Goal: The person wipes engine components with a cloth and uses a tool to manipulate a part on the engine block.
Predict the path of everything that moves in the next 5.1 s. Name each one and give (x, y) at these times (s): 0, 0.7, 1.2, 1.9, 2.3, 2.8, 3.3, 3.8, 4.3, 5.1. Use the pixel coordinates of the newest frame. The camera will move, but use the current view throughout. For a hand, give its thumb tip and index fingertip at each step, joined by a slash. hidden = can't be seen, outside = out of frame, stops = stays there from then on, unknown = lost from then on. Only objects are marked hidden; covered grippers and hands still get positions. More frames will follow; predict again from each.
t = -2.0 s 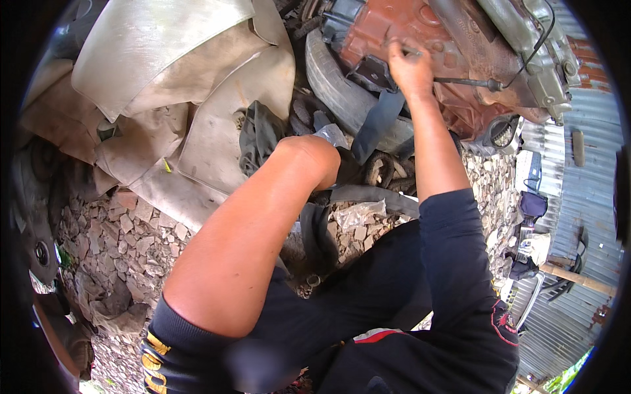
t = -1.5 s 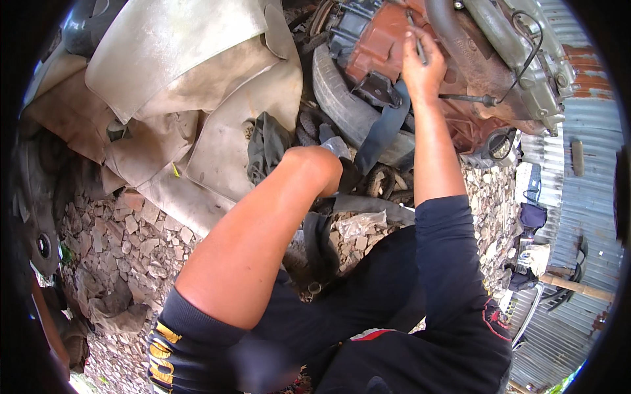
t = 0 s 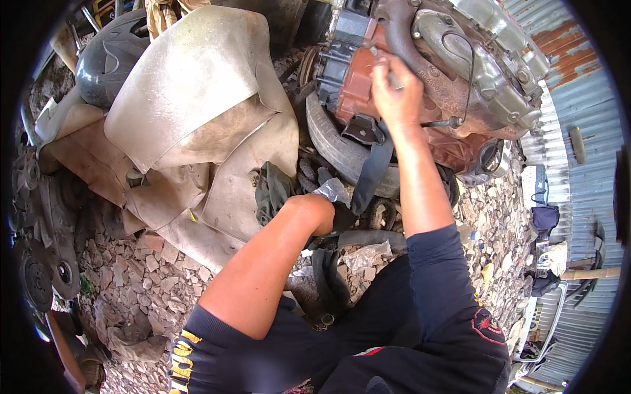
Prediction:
thin metal hand tool: (385, 70) (376, 79) (373, 59) (357, 63) (368, 48) (369, 22) (366, 18) (378, 15) (378, 16) (354, 25)
left hand: (316, 226)/(311, 226) (310, 224)/(305, 225) (310, 220)/(312, 220) (314, 218)/(321, 217) (318, 224)/(326, 222) (318, 219)/(318, 219) (316, 220)/(317, 220) (316, 223)/(318, 222) (317, 221)/(317, 220) (307, 218)/(313, 216)
right hand: (384, 60)/(383, 52) (369, 60)/(370, 48) (359, 41)/(359, 31) (342, 48)/(343, 35) (352, 34)/(349, 22) (361, 11)/(366, 6) (352, 6)/(354, 3) outside/(359, 2) (356, 2)/(355, 12) (338, 12)/(338, 14)

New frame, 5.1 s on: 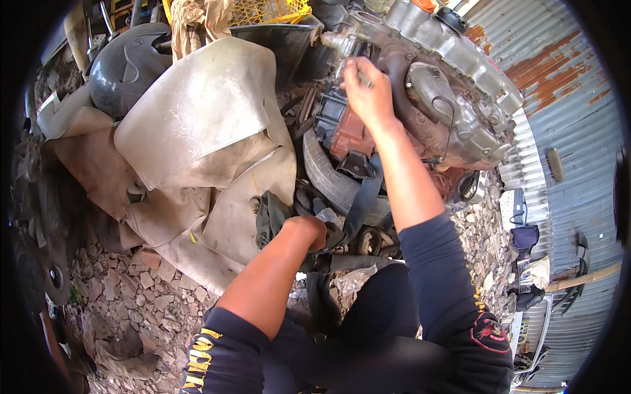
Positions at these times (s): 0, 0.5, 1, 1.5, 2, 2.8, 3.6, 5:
thin metal hand tool: (361, 77) (408, 79) (390, 76) (364, 77) (364, 99) (339, 64) (373, 129) (374, 138)
right hand: (349, 64)/(348, 64) (403, 59)/(399, 61) (385, 60)/(385, 60) (361, 68)/(366, 66) (355, 85)/(360, 80) (351, 64)/(349, 65) (367, 116)/(369, 112) (366, 121)/(364, 119)

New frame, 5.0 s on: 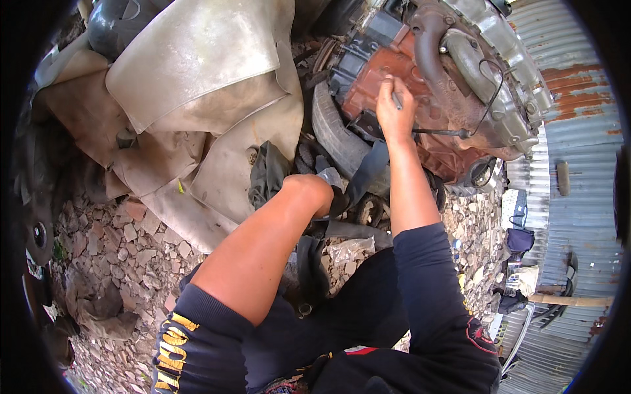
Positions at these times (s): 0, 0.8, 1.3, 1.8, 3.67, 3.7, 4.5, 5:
thin metal hand tool: (395, 97) (409, 81) (405, 80) (395, 83) (411, 80) (412, 79) (403, 83) (393, 99)
left hand: (308, 210)/(312, 207) (309, 213)/(311, 210) (306, 211)/(303, 212) (308, 211)/(303, 211) (302, 212)/(297, 211) (304, 213)/(299, 212) (309, 209)/(310, 209) (311, 212)/(315, 208)
right hand: (389, 76)/(386, 75) (403, 64)/(404, 63) (396, 65)/(398, 61) (388, 69)/(390, 63) (406, 58)/(403, 57) (408, 58)/(407, 57) (396, 64)/(399, 65) (384, 81)/(387, 82)

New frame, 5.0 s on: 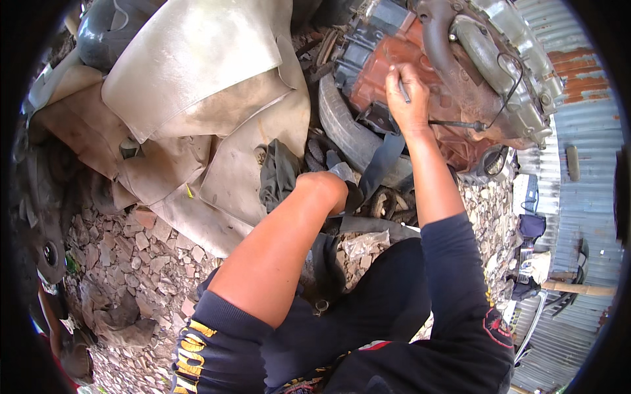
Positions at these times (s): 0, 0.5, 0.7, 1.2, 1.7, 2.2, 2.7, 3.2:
thin metal hand tool: (402, 88) (402, 78) (405, 69) (400, 84) (403, 74) (399, 69) (388, 54) (387, 53)
left hand: (324, 208)/(328, 203) (323, 204)/(320, 205) (323, 203)/(320, 205) (323, 205)/(326, 201) (321, 205)/(316, 206) (317, 207)/(315, 206) (322, 202)/(315, 203) (321, 202)/(326, 200)
right hand: (392, 70)/(395, 71) (398, 57)/(397, 58) (397, 53)/(396, 54) (393, 65)/(393, 67) (395, 61)/(393, 57) (393, 53)/(397, 48) (377, 33)/(375, 34) (372, 36)/(372, 37)

